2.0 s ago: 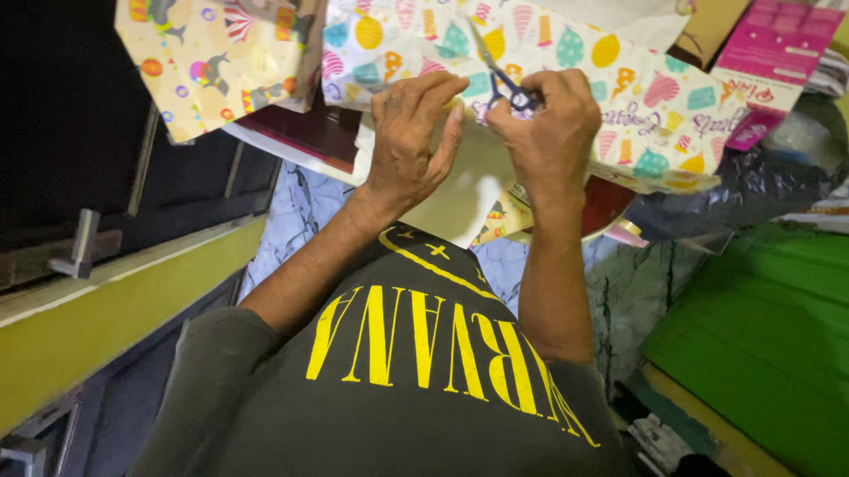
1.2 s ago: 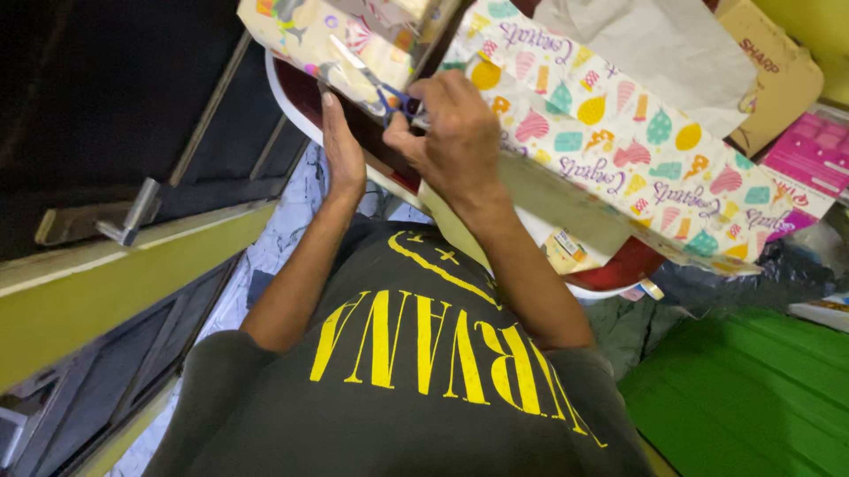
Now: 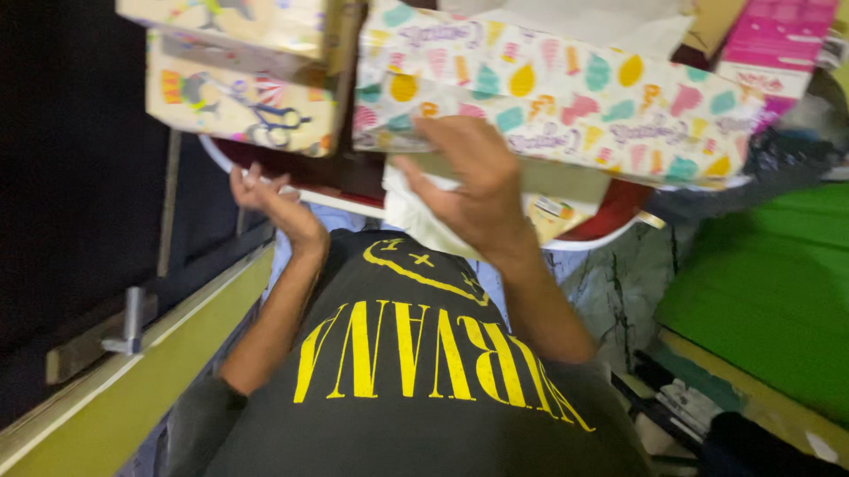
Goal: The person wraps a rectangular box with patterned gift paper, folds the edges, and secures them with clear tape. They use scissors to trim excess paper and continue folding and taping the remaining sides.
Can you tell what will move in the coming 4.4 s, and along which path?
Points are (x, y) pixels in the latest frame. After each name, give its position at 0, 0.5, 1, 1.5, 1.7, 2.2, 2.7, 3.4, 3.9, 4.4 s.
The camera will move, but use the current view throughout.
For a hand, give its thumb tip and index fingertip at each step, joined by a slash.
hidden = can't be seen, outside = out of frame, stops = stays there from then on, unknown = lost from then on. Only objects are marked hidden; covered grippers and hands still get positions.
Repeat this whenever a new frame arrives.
box wrapped in Congrats-patterned paper: (550, 95) (520, 91) (541, 73) (610, 95) (623, 90) (532, 100) (517, 110) (517, 134) (521, 118) (535, 109)
left hand: (242, 165)/(229, 152) (443, 165)/(437, 166) (538, 119)/(488, 110) (590, 101)/(517, 72) (589, 91)/(532, 48) (505, 61)/(484, 41) (502, 157)/(458, 99) (484, 128)/(445, 102) (507, 131)/(470, 107) (514, 132)/(483, 106)
right hand: (406, 163)/(423, 128) (683, 92)/(708, 57) (657, 58)/(645, 43) (669, 68)/(676, 53) (673, 73)/(682, 58) (585, 70)/(594, 65) (538, 144)/(568, 82) (568, 121)/(579, 95) (546, 128)/(577, 76) (556, 135)/(595, 64)

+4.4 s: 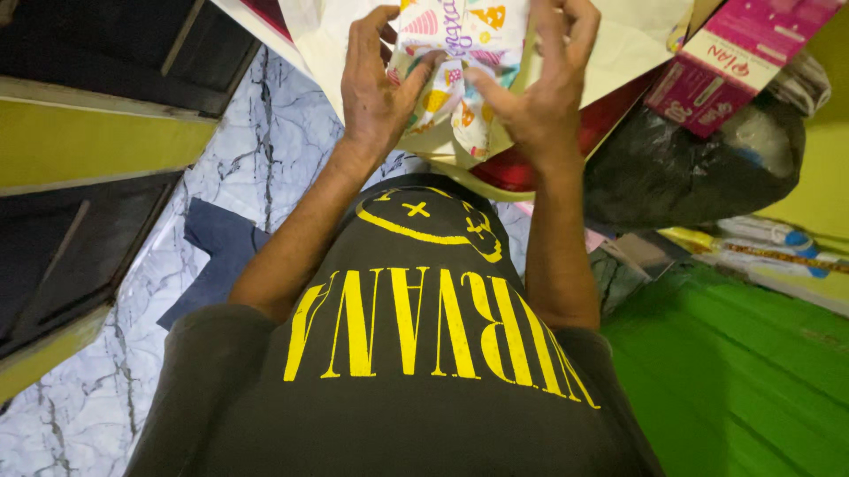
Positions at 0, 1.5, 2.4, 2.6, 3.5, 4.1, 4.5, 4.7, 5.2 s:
box wrapped in Congrats-patterned paper: (458, 37) (450, 29) (451, 33) (449, 32) (497, 46) (486, 49) (481, 74) (479, 80) (490, 74)
left hand: (432, 60)/(395, 10) (427, 83)/(409, 64) (434, 73)/(409, 42) (431, 65)/(416, 41) (434, 61)/(478, 31) (433, 76)/(473, 41) (427, 76)/(485, 46) stops
right hand: (469, 76)/outside (458, 58)/(482, 2) (456, 58)/(478, 2) (454, 58)/(478, 1) (497, 93)/(555, 45) (459, 183)/(489, 165) (416, 193)/(449, 143) (408, 159)/(420, 152) (423, 203)/(442, 162)

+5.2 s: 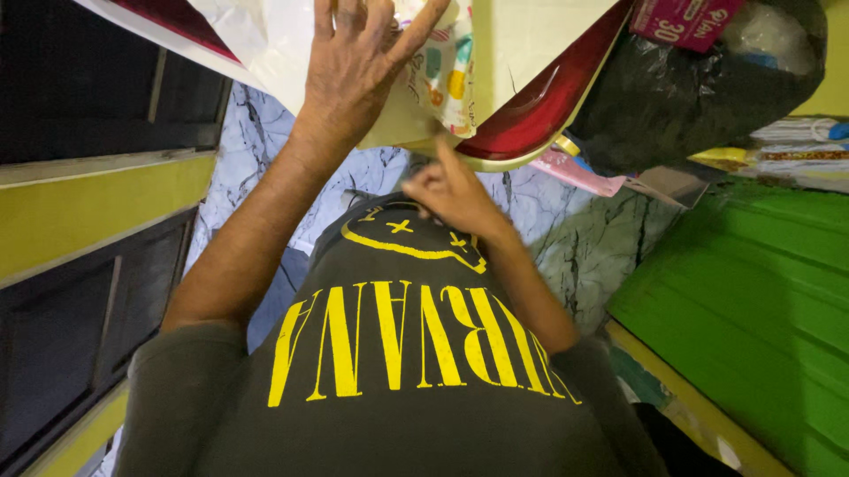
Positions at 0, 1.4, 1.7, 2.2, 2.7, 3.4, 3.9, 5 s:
box wrapped in Congrats-patterned paper: (444, 33) (444, 14) (443, 14) (442, 14) (443, 20) (441, 21) (429, 11) (435, 10)
left hand: (383, 56)/(428, 6) (382, 48)/outside (382, 50)/outside (379, 48)/outside (380, 50)/outside (384, 51)/outside (379, 42)/outside (387, 44)/outside
right hand: (411, 186)/(423, 141) (465, 75)/(486, 53) (464, 73)/(487, 52) (458, 89)/(494, 55) (467, 112)/(486, 75) (467, 86)/(503, 29) (455, 31)/outside (411, 68)/outside

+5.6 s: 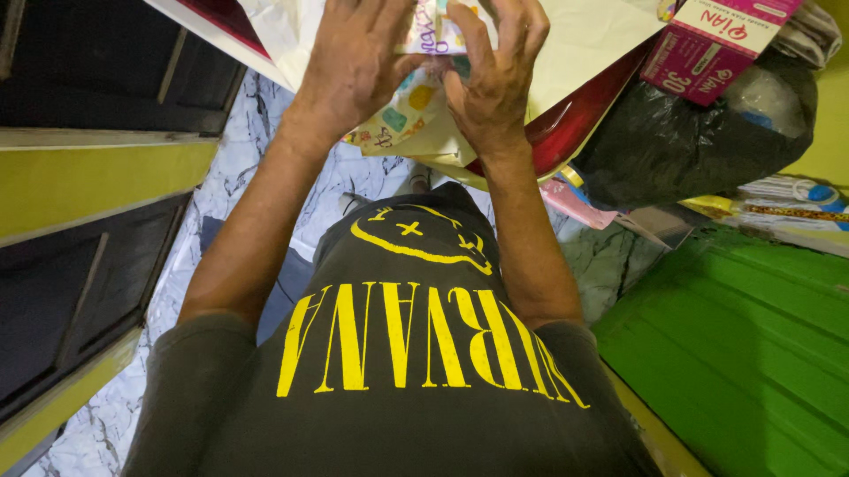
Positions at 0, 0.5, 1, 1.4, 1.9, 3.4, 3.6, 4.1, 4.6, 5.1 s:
box wrapped in Congrats-patterned paper: (435, 29) (446, 27) (453, 26) (454, 26) (458, 34) stops
right hand: (450, 61)/(456, 8) (432, 82)/(466, 38) (390, 124)/(403, 92) (402, 136)/(420, 116) (450, 142)/(505, 86) (473, 106)/(493, 108) (479, 115)/(486, 116) (466, 128)/(494, 133) (478, 127)/(494, 134) (478, 118)/(495, 126)

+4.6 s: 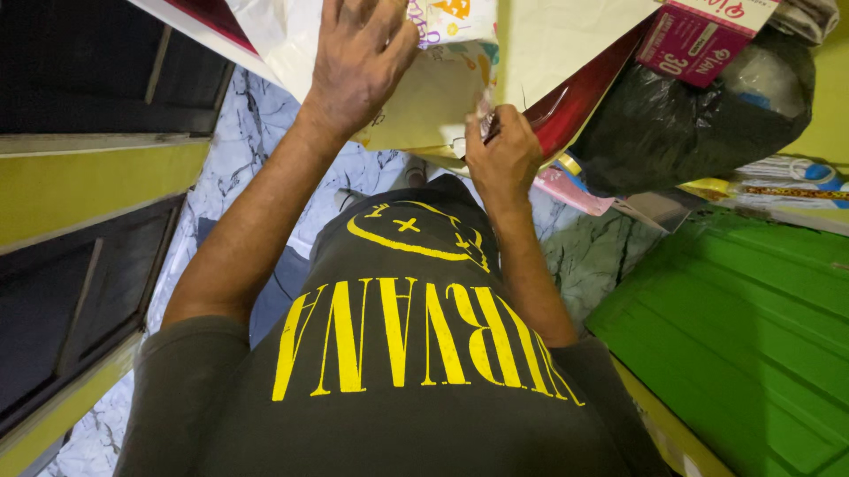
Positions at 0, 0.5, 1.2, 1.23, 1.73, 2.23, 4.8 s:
box wrapped in Congrats-patterned paper: (452, 24) (450, 22) (449, 17) (447, 16) (420, 6) (389, 14) (379, 17)
left hand: (403, 52)/(400, 35) (405, 55)/(402, 34) (398, 50)/(400, 22) (397, 50)/(399, 21) (401, 39)/outside (378, 72)/(334, 17) (362, 58)/(340, 62)
right hand: (474, 117)/(491, 124) (474, 108)/(492, 115) (459, 78)/(509, 30) (456, 77)/(510, 16) (417, 44)/outside (411, 39)/outside unknown

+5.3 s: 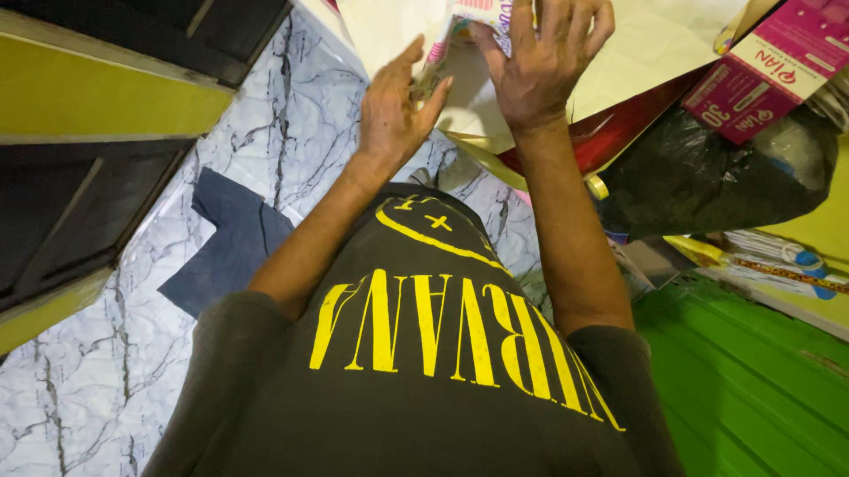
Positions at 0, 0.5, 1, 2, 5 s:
box wrapped in Congrats-patterned paper: (480, 16) (486, 12) (496, 6) (494, 5) (453, 68)
left hand: (444, 85)/(422, 59) (483, 87)/(466, 66) (480, 96)/(477, 61) (463, 80)/(469, 54) unknown
right hand: (477, 29)/outside (480, 32)/outside (482, 31)/outside (488, 39)/outside (377, 93)/(404, 58)

